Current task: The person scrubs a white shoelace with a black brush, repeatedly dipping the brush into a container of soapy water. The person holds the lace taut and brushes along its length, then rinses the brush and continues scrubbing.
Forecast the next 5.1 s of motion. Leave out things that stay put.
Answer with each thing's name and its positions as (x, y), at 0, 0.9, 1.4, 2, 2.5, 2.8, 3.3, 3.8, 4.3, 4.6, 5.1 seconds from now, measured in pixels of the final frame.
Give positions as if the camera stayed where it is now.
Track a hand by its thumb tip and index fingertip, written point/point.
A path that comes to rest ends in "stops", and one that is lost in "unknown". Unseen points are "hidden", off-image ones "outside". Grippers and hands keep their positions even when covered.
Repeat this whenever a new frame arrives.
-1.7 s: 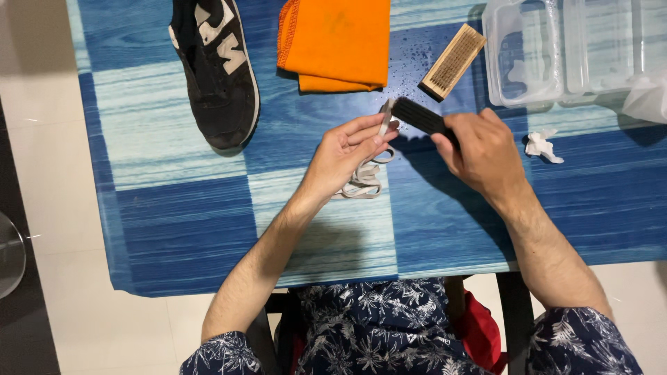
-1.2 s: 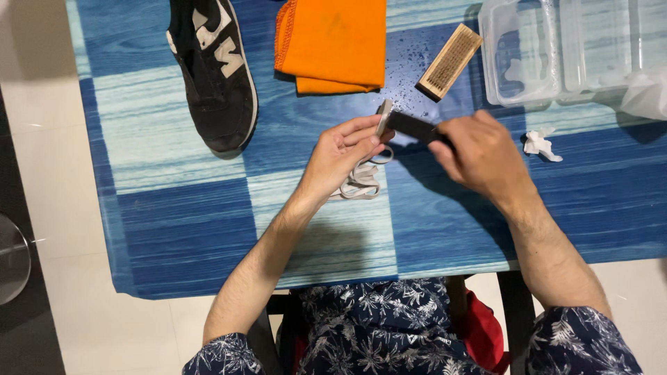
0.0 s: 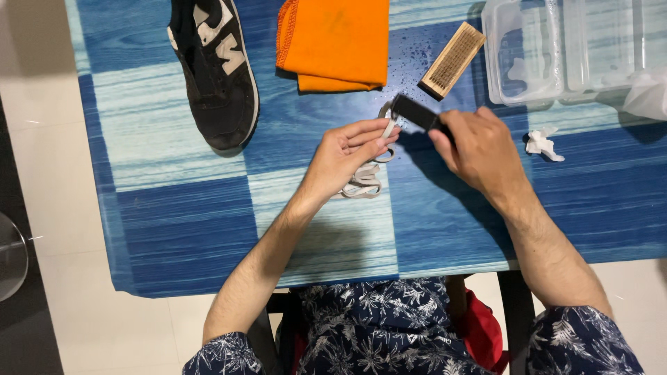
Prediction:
black brush: (427, 119) (426, 125) (425, 132) (421, 134) (425, 121) (423, 123) (417, 125) (420, 133) (431, 115) (432, 111) (431, 120)
right hand: (430, 132)/(440, 121) (428, 137)/(440, 130) (429, 145)/(440, 133) (427, 148)/(437, 136) (430, 136)/(440, 124) (428, 138)/(438, 127) (423, 137)/(434, 129) (425, 145)/(435, 137) (432, 130)/(445, 121) (437, 130)/(448, 121) (433, 136)/(443, 123)

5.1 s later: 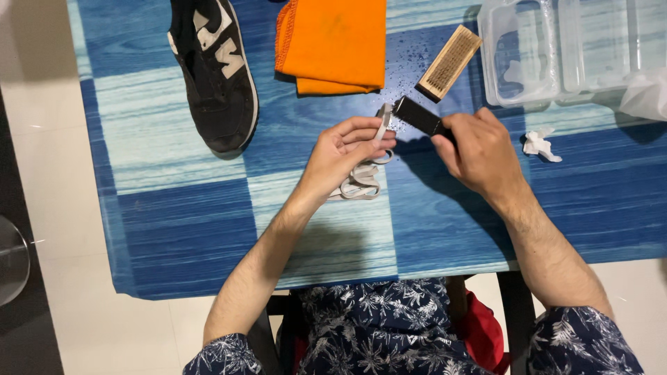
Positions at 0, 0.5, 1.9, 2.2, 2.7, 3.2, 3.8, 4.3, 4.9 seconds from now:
black brush: (428, 122) (436, 113) (426, 127) (426, 121) (450, 107) (553, 70) (546, 79) (565, 74) (557, 77)
white shoelace: (365, 176) (363, 189) (365, 176) (365, 176) (367, 176) (368, 174) (390, 183) (395, 178) (394, 177)
left hand: (383, 143)/(385, 119) (388, 156)/(396, 149) (379, 139)/(385, 115) (381, 141)/(386, 114) (383, 140)/(390, 118) (397, 117)/(401, 113) (445, 116)/(446, 115) (449, 112)/(449, 111) (446, 109)/(447, 107)
right hand: (431, 137)/(441, 124) (445, 128)/(452, 120) (430, 142)/(440, 130) (431, 136)/(441, 121) (460, 119)/(462, 105) (569, 75)/(565, 71) (553, 86)/(565, 69) (571, 85)/(581, 70) (562, 88)/(577, 68)

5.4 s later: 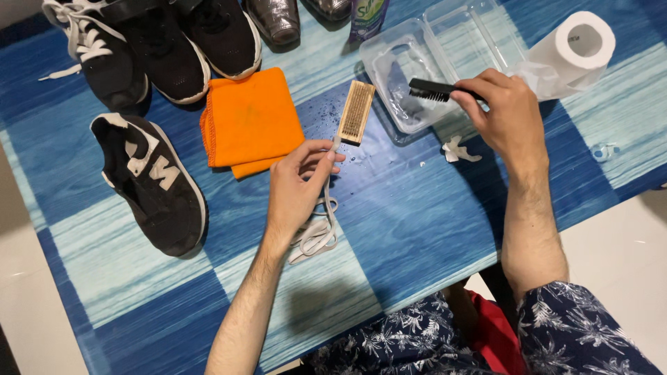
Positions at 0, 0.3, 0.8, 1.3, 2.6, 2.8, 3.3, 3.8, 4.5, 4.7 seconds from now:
black brush: (440, 90) (440, 96) (441, 92) (442, 93) (458, 79) (456, 80) (363, 162) (356, 184) (355, 178) (350, 178)
left hand: (332, 156)/(336, 147) (332, 155)/(335, 151) (336, 154)/(338, 150) (335, 155)/(339, 153) (331, 158)/(335, 147) (330, 161)/(332, 153) (311, 191)/(310, 174) (318, 203)/(314, 182) (318, 210)/(314, 187) (322, 213)/(318, 190)
right hand: (451, 90)/(454, 87) (449, 100)/(455, 91) (448, 98)/(458, 85) (449, 102)/(458, 86) (466, 88)/(475, 77) (469, 90)/(473, 81) (374, 168)/(363, 153) (366, 191)/(363, 172) (365, 188)/(367, 171) (362, 187)/(364, 172)

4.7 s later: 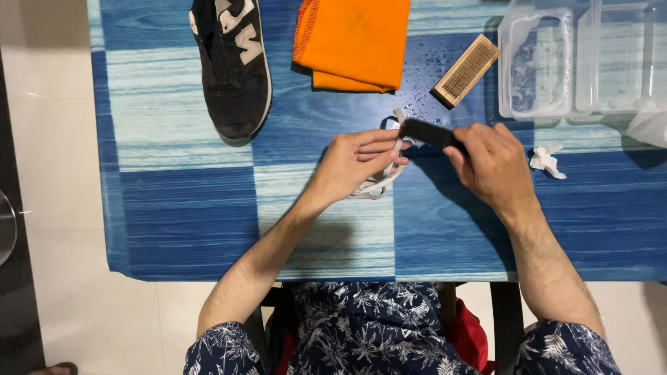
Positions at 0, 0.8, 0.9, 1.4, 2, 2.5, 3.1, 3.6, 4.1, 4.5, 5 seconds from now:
black brush: (436, 135) (444, 143) (433, 149) (442, 137) (439, 140) (440, 140) (439, 148) (453, 132) (459, 129) (451, 132) (436, 137)
right hand: (445, 149)/(453, 135) (453, 155)/(458, 138) (445, 157)/(448, 144) (450, 152)/(457, 134) (446, 153)/(454, 137) (448, 151)/(457, 139) (447, 157)/(452, 144) (461, 147)/(469, 130) (469, 139)/(478, 133) (462, 142)/(470, 137) (446, 150)/(454, 137)

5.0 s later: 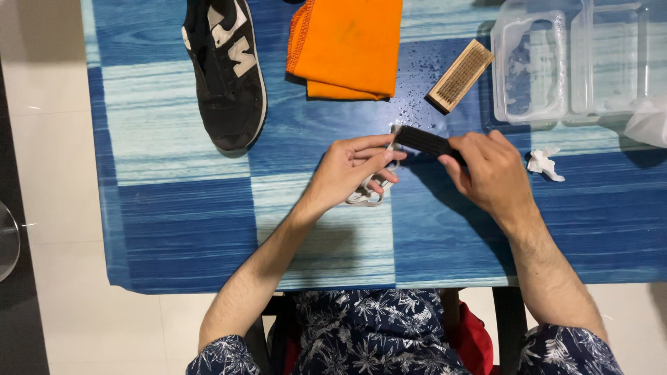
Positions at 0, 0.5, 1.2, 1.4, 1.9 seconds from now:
black brush: (430, 144) (434, 151) (435, 150) (448, 141) (435, 151)
right hand: (441, 157)/(449, 144) (443, 162)/(450, 148) (445, 159)/(451, 146) (456, 153)/(462, 139) (446, 160)/(452, 147)

